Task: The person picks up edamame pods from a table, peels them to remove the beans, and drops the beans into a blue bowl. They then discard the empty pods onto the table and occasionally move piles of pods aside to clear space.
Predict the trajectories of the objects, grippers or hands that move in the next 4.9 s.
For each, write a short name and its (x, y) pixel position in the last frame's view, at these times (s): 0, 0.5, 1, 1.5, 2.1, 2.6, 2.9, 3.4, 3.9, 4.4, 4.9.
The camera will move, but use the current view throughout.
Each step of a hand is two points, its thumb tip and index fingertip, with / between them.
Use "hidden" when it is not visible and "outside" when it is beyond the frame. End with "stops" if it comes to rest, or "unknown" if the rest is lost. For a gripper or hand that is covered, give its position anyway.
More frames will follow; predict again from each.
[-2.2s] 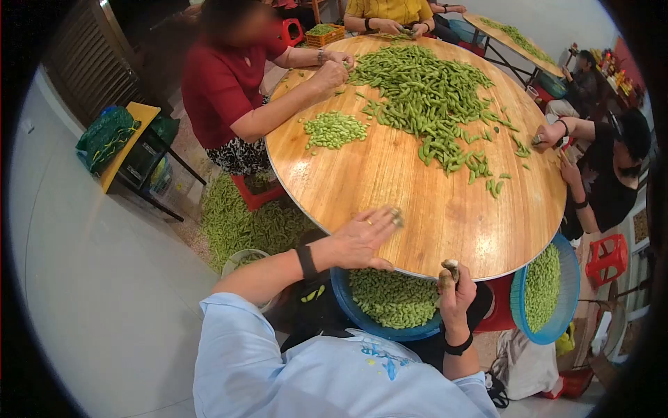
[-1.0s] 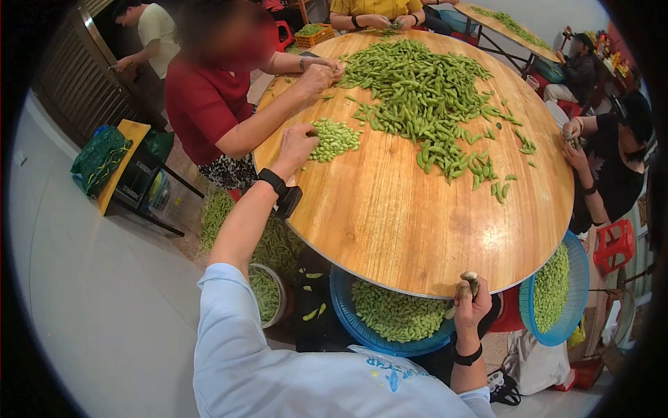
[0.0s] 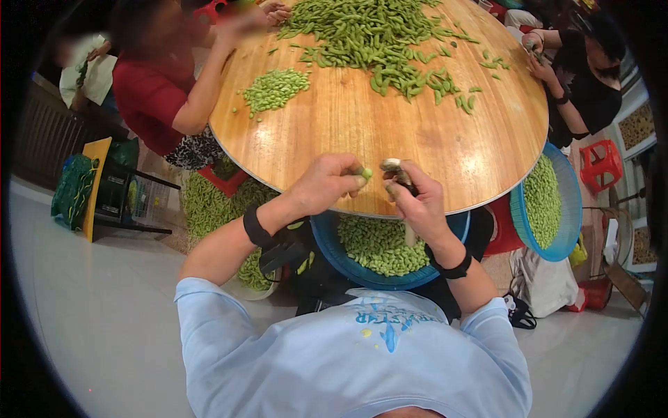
small knife with pale handle: (407, 209) (415, 235) (420, 237) (433, 248) (465, 219) (460, 255) (435, 271) (422, 255) (424, 251) (426, 252) (434, 255)
bunch of edamame pods: (407, 75) (407, 75) (407, 75) (407, 75) (420, 82) (442, 134) stops
green edamame pod: (364, 173) (394, 201) (326, 257) hidden hidden hidden hidden hidden hidden hidden hidden
green edamame pod: hidden hidden hidden hidden hidden (386, 148) (389, 150) (412, 206) (416, 206) (411, 220) hidden
left hand: (363, 181)/(363, 181) (387, 207)/(394, 206) (321, 267)/(312, 266) (359, 68)/(360, 62) (402, 71)/(391, 55) (409, 106)/(405, 93) (383, 152)/(391, 143) (407, 206)/(409, 202) (413, 214)/(415, 207) (404, 217)/(408, 215) (367, 236)/(368, 230)
right hand: (389, 186)/(386, 171) (403, 188)/(398, 185) (409, 243)/(410, 233) (424, 225)/(413, 218) (460, 199)/(454, 188) (461, 227)/(448, 217) (432, 240)/(418, 230) (423, 222)/(414, 199) (425, 220)/(413, 195) (418, 230)/(410, 207) (426, 234)/(424, 222)

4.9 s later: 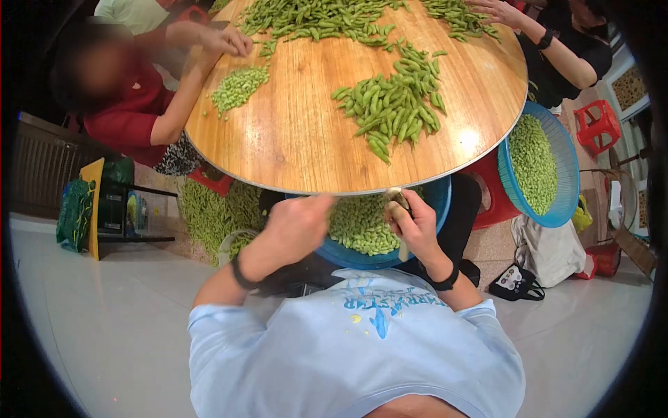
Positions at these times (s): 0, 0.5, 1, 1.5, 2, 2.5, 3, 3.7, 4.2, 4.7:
small knife with pale handle: (402, 228) (397, 240) (394, 227) (399, 231) (396, 246) (397, 230) (389, 224) (395, 223) (396, 246) (396, 237)
green edamame pod: hidden (364, 132) (383, 167) (383, 178) (379, 188) (385, 193) (373, 217) (377, 214) hidden hidden
green edamame pod: hidden hidden (373, 154) (373, 154) (373, 154) (373, 154) (373, 154) (373, 154) (373, 150) (372, 172)
left hand: (325, 214)/(326, 208) (361, 132)/(360, 124) (375, 177)/(379, 177) (370, 184)/(377, 179) (362, 200)/(364, 194) (372, 210)/(373, 202) (366, 225)/(361, 223) (369, 232)/(375, 216) (376, 162)/(367, 155) (360, 175)/(359, 168)
right hand: (391, 206)/(387, 194) (395, 207)/(378, 199) (395, 182)/(379, 163) (395, 187)/(378, 170) (391, 192)/(385, 191) (385, 204)/(384, 187) (382, 222)/(381, 215) (385, 221)/(384, 211) (384, 217)/(376, 221) (396, 200)/(381, 188)

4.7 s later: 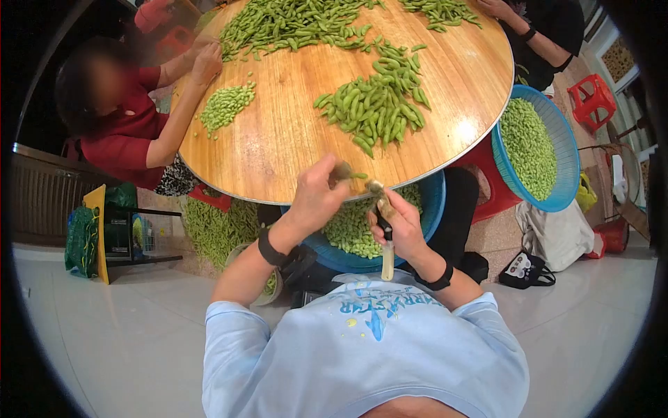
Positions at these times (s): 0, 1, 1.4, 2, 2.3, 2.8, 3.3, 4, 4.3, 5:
small knife with pale handle: (387, 240) (383, 246) (379, 243) (384, 217) (370, 228) (363, 242) (377, 248) (394, 257) (380, 258) (382, 243)
green edamame pod: (358, 177) (364, 200) (363, 201) (369, 212) (359, 221) (353, 238) (344, 247) hidden hidden hidden
green edamame pod: hidden hidden hidden hidden hidden hidden hidden hidden (351, 145) (357, 196)
left hand: (346, 181)/(343, 174) (356, 203)/(359, 199) (354, 202)/(358, 195) (360, 210)/(360, 212) (352, 220)/(354, 225) (346, 237)/(348, 243) (339, 249)/(341, 254) (360, 149)/(346, 140) (341, 158)/(338, 148) (350, 204)/(352, 192)
right hand: (383, 203)/(368, 192) (377, 213)/(361, 191) (371, 214)/(360, 191) (379, 219)/(377, 201) (365, 229)/(363, 217) (363, 246)/(358, 234) (359, 249)/(357, 239) (383, 226)/(377, 222) (372, 226)/(362, 228) (373, 209)/(358, 187)

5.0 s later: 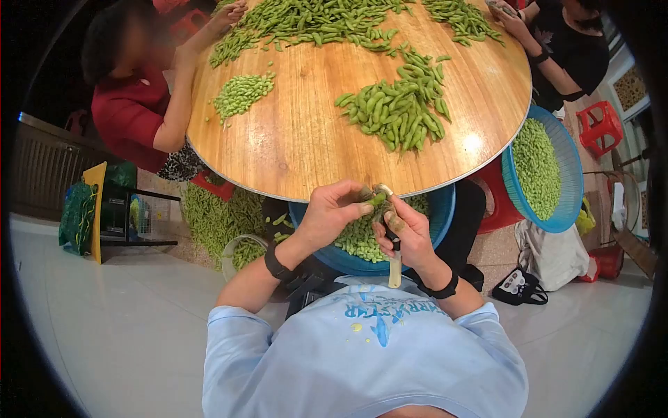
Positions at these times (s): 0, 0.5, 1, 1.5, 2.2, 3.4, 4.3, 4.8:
small knife with pale handle: (396, 250) (397, 253) (395, 261) (391, 244) (381, 238) (384, 233) (399, 260) (387, 261)
green edamame pod: (376, 201) (375, 208) (377, 206) (380, 213) (368, 233) (370, 233) hidden hidden
green edamame pod: hidden hidden hidden hidden hidden hidden (344, 99) (329, 125)
left hand: (368, 208)/(371, 196) (364, 208)/(370, 198) (363, 219)/(366, 204) (371, 226)/(370, 216) (363, 242)/(366, 230) (364, 248)/(367, 234) (341, 104)/(339, 99) (326, 131)/(321, 128)
right hand: (391, 215)/(377, 191) (390, 217)/(374, 203) (388, 212)/(377, 206) (384, 217)/(380, 213) (372, 236)/(371, 226) (375, 236)/(374, 229) (384, 230)/(380, 234) (377, 231)/(365, 227)

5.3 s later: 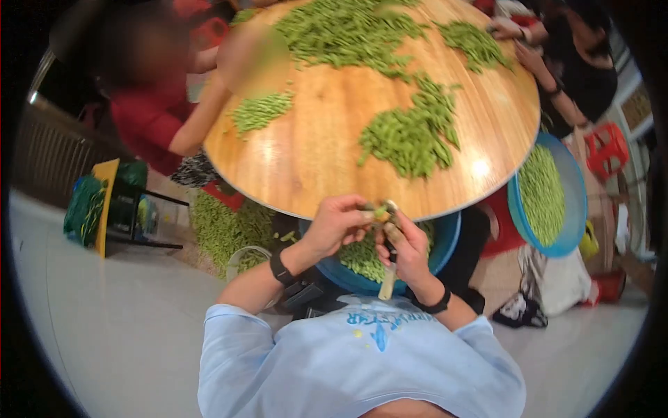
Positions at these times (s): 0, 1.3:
small knife with pale handle: (391, 262) (395, 283)
green edamame pod: (380, 213) (381, 233)
left hand: (371, 213)/(373, 211) (375, 244)/(377, 232)
right hand: (390, 226)/(382, 208) (388, 244)/(376, 234)

